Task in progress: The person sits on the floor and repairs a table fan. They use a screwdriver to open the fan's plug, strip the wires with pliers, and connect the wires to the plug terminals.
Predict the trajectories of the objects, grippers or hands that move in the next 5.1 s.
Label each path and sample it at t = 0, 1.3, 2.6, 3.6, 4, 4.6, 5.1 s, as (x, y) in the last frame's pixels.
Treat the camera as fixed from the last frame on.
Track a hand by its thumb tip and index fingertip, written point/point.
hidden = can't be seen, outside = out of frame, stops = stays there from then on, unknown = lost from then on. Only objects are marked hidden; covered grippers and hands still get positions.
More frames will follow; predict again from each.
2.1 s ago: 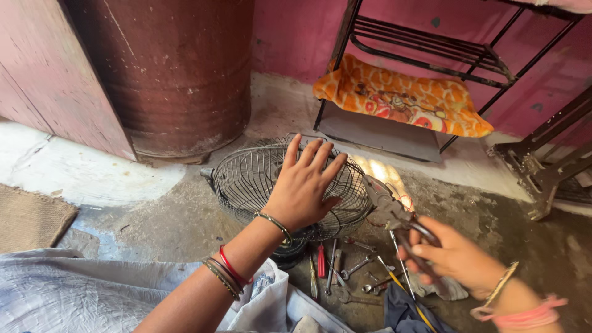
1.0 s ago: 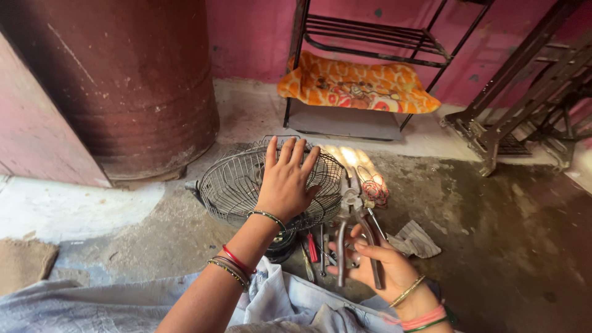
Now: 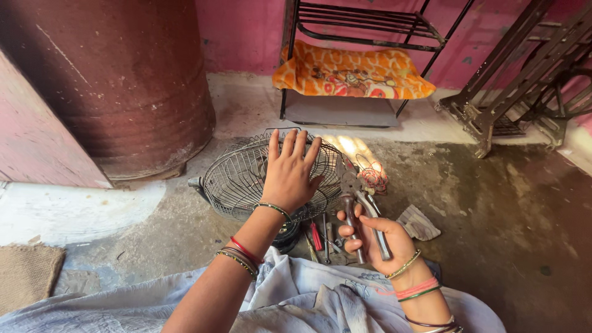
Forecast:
black table fan: (274, 185) (274, 185) (274, 185) (262, 193) (262, 189) (277, 183) (282, 178)
brown-handled pliers: (357, 208) (395, 191) (370, 193) (340, 212) (338, 222) (360, 239) (358, 242)
left hand: (322, 179)/(317, 137) (320, 176)/(314, 134) (321, 179)/(318, 136) (286, 188)/(303, 139) (282, 175)/(275, 119) (235, 202)/(190, 170) (242, 205)/(199, 174)
right hand: (363, 218)/(358, 213) (400, 207)/(397, 196) (368, 203)/(367, 202) (328, 236)/(332, 235) (327, 242)/(330, 240) (351, 251)/(361, 240) (355, 265)/(361, 261)

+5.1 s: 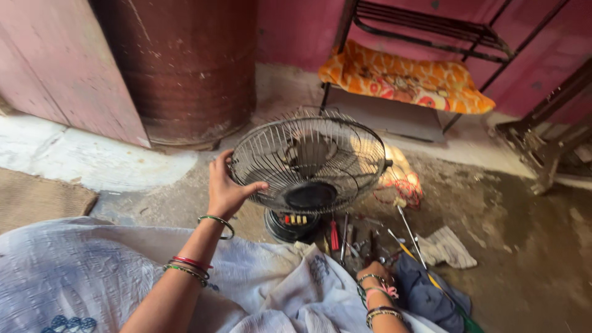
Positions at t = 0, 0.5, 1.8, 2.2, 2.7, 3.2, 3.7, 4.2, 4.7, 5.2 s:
black table fan: (307, 170) (304, 168) (312, 161) (305, 159) (307, 161) (308, 164) (309, 165) (315, 157) (313, 179) (306, 169)
brown-handled pliers: (372, 252) (364, 236) hidden (372, 244) stops
left hand: (267, 187)/(232, 151) (262, 179)/(227, 155) (262, 169)/(242, 153) (242, 177)/(243, 178) (237, 177)/(240, 178) (233, 175)/(238, 178) (254, 161)/(241, 149) (279, 152)/(257, 133) (241, 144)/(253, 154) (239, 143)/(248, 145)
right hand: (365, 273)/(372, 271) (351, 255)/(354, 247) (350, 232)/(349, 234) (404, 236)/(401, 234) (380, 232)/(378, 229) (361, 232)/(358, 230) (367, 223)/(365, 217) (379, 238)/(378, 234) (414, 187)/(411, 189) (429, 222)/(427, 221)

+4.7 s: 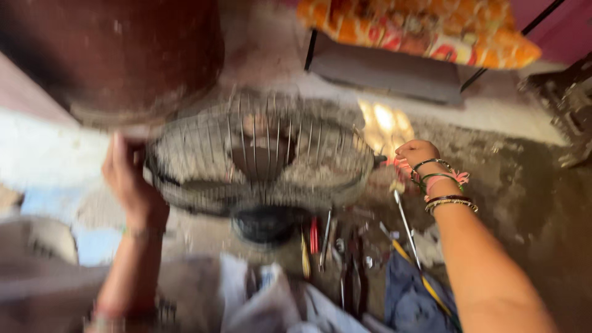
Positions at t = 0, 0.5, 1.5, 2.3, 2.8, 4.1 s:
black table fan: (262, 166) (252, 152) (191, 137) (80, 144) (41, 145) (5, 140)
left hand: (115, 136)/(147, 146) (116, 132)/(139, 130) (103, 123)/(14, 79) outside outside outside
right hand: (403, 153)/(400, 154) (419, 199)/(416, 197) (283, 180)/(295, 146) (174, 182)/(187, 156) (144, 174)/(158, 155) (246, 207)/(245, 204)

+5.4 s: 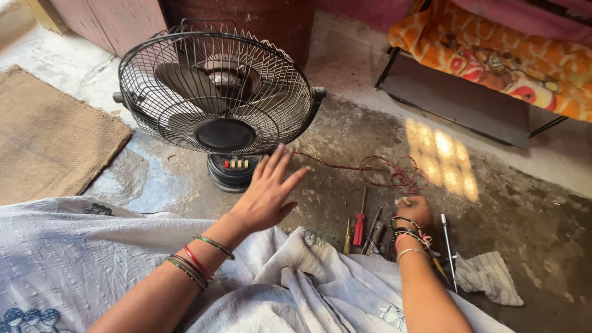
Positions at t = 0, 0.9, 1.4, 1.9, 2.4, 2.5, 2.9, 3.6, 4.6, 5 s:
cream plug with red twisted cord: (405, 201) (301, 194) (294, 184) (298, 183) (306, 178) (305, 174) (312, 168) (319, 177) (310, 171) (308, 171)
yellow tester screwdriver with red cap: (348, 239) hidden hidden (357, 184) (349, 186) (347, 185) (352, 182) (352, 187) (346, 181) (345, 183)
left hand: (295, 206)/(308, 166) (312, 195)/(312, 181) (308, 187)/(313, 175) (305, 184)/(315, 170) (314, 195)/(324, 167) (314, 193)/(324, 164) (317, 183)/(323, 166) (321, 195)/(329, 170) (317, 190)/(316, 171) (314, 190)/(315, 171)
right hand: (400, 200)/(408, 199) (340, 221)/(342, 210) (350, 237)/(351, 233) (367, 193)/(368, 184) (356, 193)/(362, 181) (355, 190)/(360, 179) (361, 186)/(367, 177) (360, 182)/(372, 183) (352, 185)/(362, 178) (351, 191)/(357, 181)

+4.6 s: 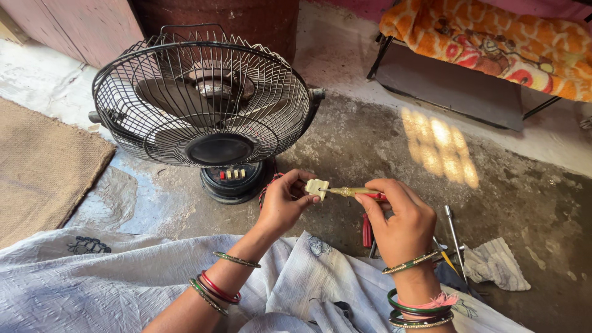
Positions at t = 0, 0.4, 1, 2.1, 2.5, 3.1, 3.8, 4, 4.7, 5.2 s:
cream plug with red twisted cord: (316, 188) (315, 188) (315, 190) (317, 192) (312, 189) (309, 189) (302, 179) (301, 179) (306, 183) (307, 190)
yellow tester screwdriver with red cap: (354, 192) (353, 194) (354, 196) (352, 201) (342, 196) (341, 199) (343, 183) (344, 193) (342, 196) (337, 198)
left hand: (319, 199)/(316, 178) (316, 198)/(314, 178) (316, 199)/(315, 180) (314, 200)/(315, 183) (309, 197)/(311, 181) (307, 196)/(308, 181) (299, 187)/(300, 170) (300, 187)/(300, 170) (304, 192)/(306, 173) (304, 196)/(307, 179)
right hand: (360, 195)/(371, 187) (360, 202)/(366, 191) (359, 204)/(364, 193) (353, 206)/(352, 196) (352, 208)/(345, 195) (344, 203)/(347, 196) (359, 199)/(350, 188) (356, 200)/(354, 185) (350, 200)/(348, 188) (339, 203)/(340, 189)

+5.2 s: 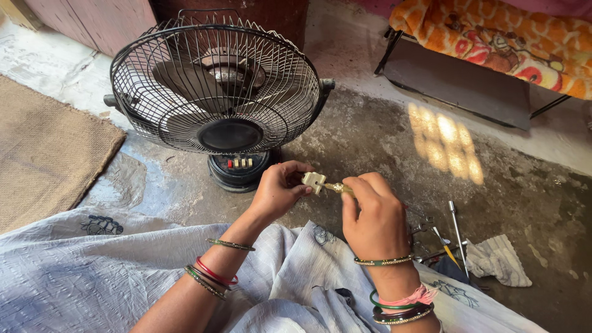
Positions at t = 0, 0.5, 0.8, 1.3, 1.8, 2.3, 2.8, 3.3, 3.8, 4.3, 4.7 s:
yellow tester screwdriver with red cap: (345, 189) (345, 188) (341, 186) (336, 188) (341, 190) (337, 190) (342, 190) (332, 188) (340, 190) stops
right hand: (347, 193)/(348, 180) (345, 191)/(349, 185) (342, 191)/(346, 182) (338, 195)/(341, 185) (348, 189)/(353, 185) (344, 198)/(344, 186) (343, 199)/(343, 179) (346, 197)/(337, 190) (351, 198)/(345, 186) stops

